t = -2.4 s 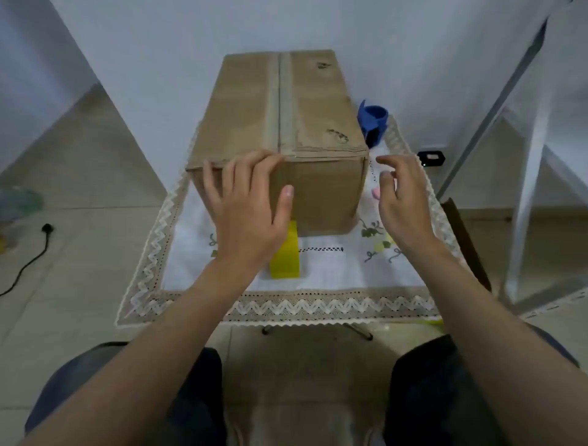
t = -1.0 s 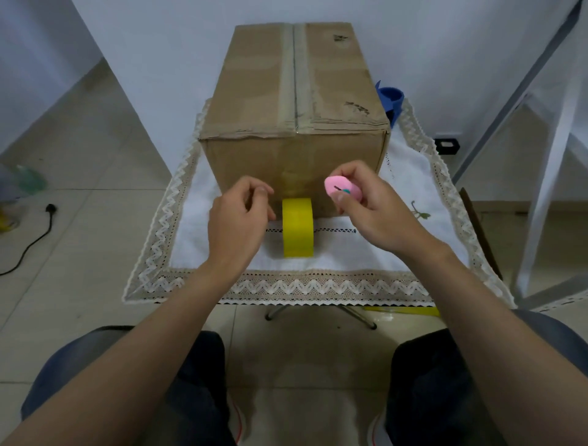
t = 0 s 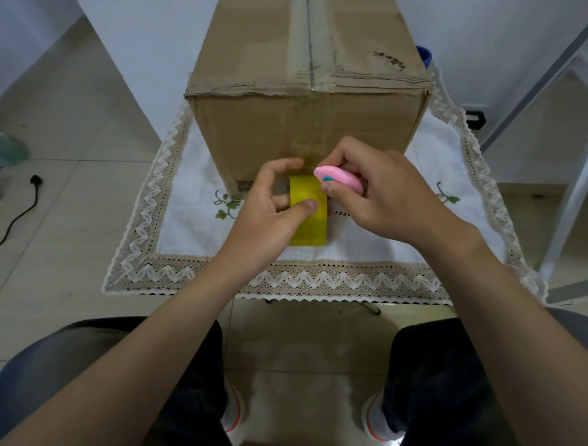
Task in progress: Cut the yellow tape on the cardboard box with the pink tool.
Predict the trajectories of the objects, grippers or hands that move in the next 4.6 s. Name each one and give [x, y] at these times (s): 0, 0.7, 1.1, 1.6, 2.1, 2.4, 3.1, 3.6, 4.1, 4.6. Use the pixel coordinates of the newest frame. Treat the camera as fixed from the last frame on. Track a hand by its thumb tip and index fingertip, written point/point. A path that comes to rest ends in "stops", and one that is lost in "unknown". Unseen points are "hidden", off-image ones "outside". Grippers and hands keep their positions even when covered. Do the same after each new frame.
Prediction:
yellow tape roll: [309, 211] [308, 215] [309, 215] [310, 214] [313, 214] [313, 214] [311, 211] [318, 211] stops
small pink cutter: [338, 179] [314, 177] [310, 174] [323, 175] [320, 178] [325, 174] [357, 174] [421, 178] [425, 164] [430, 170]
right hand: [324, 183]/[327, 174] [299, 172]/[314, 171] [299, 166]/[308, 164] [305, 171]/[317, 170] [303, 174]/[317, 175] [308, 172]/[320, 170] [341, 174]/[352, 175] [413, 182]/[412, 185] [417, 158]/[431, 150] [337, 185]/[347, 212]

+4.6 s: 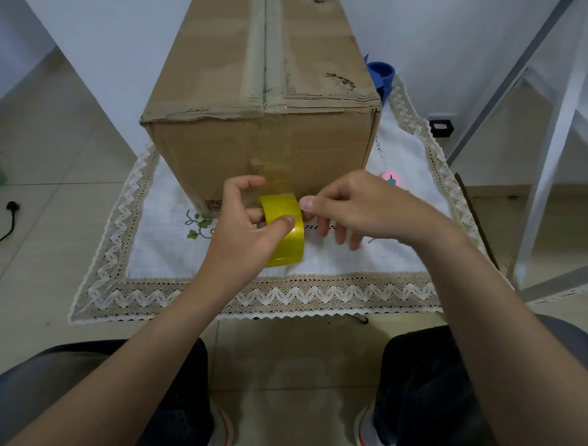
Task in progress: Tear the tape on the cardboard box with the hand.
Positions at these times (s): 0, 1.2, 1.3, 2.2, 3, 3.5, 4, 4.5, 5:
yellow tape roll: [283, 229] [398, 189] [406, 185] [420, 169] [430, 183] stops
left hand: [290, 216]/[265, 183] [266, 191]/[272, 178] [265, 192]/[270, 179] [270, 181]/[274, 186] stops
right hand: [300, 201]/[312, 227] [395, 188]/[411, 193] [408, 183]/[422, 190] [408, 173]/[423, 152] [236, 108]/[249, 72] [247, 133]/[264, 81] [242, 111]/[264, 78] [242, 147]/[269, 91] [237, 149]/[269, 98]

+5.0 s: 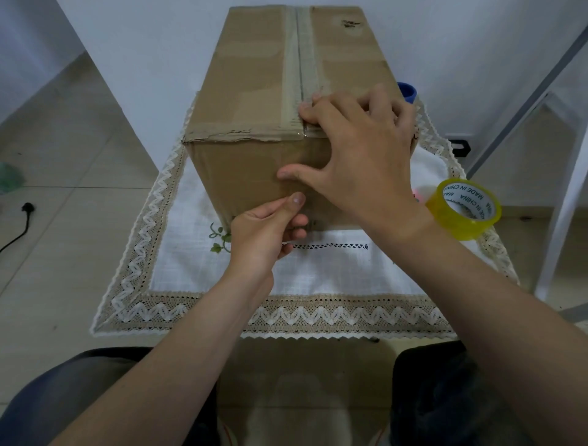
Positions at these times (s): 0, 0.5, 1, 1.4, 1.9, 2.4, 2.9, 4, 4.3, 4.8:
right hand: [274, 167]/[306, 117] [281, 136]/[304, 110] [297, 132]/[308, 108] [291, 162]/[311, 115] [305, 123]/[314, 116] [302, 160]/[314, 115] [322, 127]/[323, 109] [309, 184]/[329, 119] [300, 151]/[336, 126] [292, 164]/[339, 128]

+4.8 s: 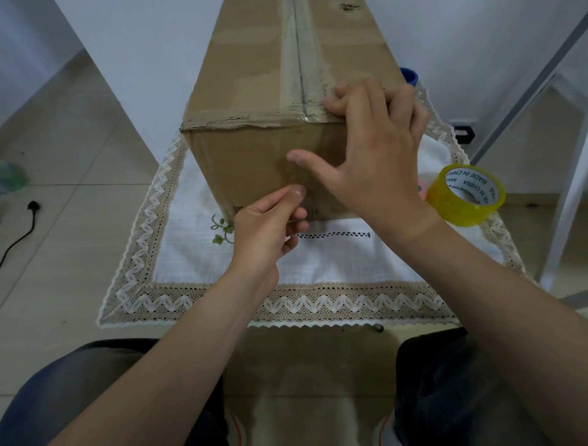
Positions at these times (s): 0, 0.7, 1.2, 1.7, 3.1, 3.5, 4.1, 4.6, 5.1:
left hand: [304, 189]/[305, 185] [292, 205]/[303, 187] [293, 223]/[307, 209] [292, 176]/[301, 171] [301, 133]/[264, 111] [298, 111]/[268, 115] [302, 110]/[270, 117] [278, 115]/[272, 114] [299, 111]/[272, 116]
right hand: [291, 151]/[338, 113] [281, 166]/[335, 112] [281, 166]/[339, 112] [297, 144]/[336, 105] [322, 119]/[336, 110] [311, 110]/[334, 115] [305, 113]/[333, 116] [289, 118]/[334, 115] [311, 114]/[329, 119]

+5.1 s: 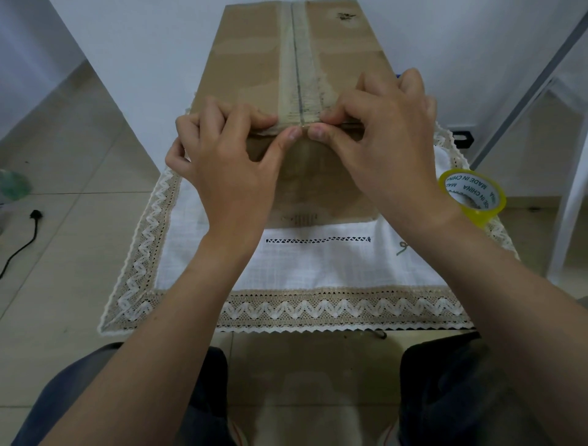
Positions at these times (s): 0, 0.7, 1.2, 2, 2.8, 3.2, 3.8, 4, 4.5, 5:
yellow tape roll: [471, 196] [471, 196] [471, 196] [471, 196] [471, 196] [471, 196] [471, 196] [471, 196] [471, 196] [479, 181]
left hand: [297, 120]/[271, 125] [302, 155]/[265, 127] [305, 175]/[260, 124] [275, 135]/[269, 127] [296, 121]/[289, 105] [281, 118]/[283, 103] [300, 176]/[273, 111] [293, 186]/[272, 107] [290, 158]/[290, 133] [308, 164]/[335, 158]
right hand: [309, 123]/[327, 127] [302, 147]/[338, 125] [305, 183]/[333, 121] [314, 121]/[336, 128] [299, 116]/[298, 107] [313, 117]/[317, 115] [310, 178]/[322, 108] [318, 187]/[326, 106] [410, 160]/[422, 113] [448, 206]/[436, 168]

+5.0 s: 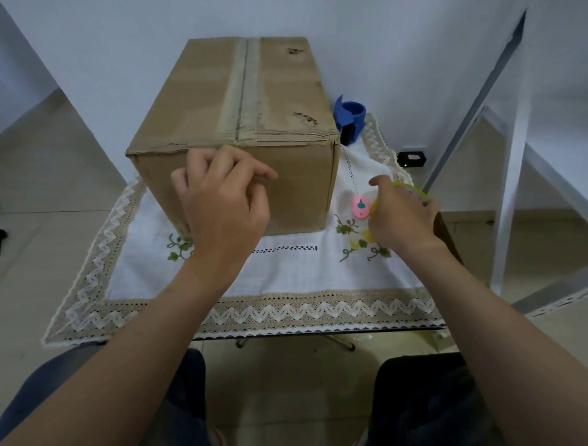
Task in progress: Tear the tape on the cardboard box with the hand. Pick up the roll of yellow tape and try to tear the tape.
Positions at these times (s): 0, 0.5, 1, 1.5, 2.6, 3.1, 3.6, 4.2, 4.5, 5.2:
yellow tape roll: [411, 195] [371, 149] [287, 213] [270, 239] [277, 244] [276, 246] [276, 244] [269, 252] [271, 253] [265, 255]
left hand: [242, 180]/[268, 175] [280, 191]/[297, 184] [260, 198]/[266, 226] [271, 243]/[279, 238] [283, 232]/[278, 247] [283, 235]/[278, 246] [283, 234]/[279, 249] [271, 225]/[279, 244] [272, 219]/[281, 245] [272, 226]/[253, 205]
right hand: [385, 218]/[374, 184] [374, 147]/[378, 126] [290, 198]/[290, 178] [276, 235]/[277, 211] [296, 220]/[297, 224] [288, 224]/[285, 218] [292, 218]/[291, 223] [286, 211]/[288, 215] [285, 206]/[287, 209] [277, 206]/[278, 209]

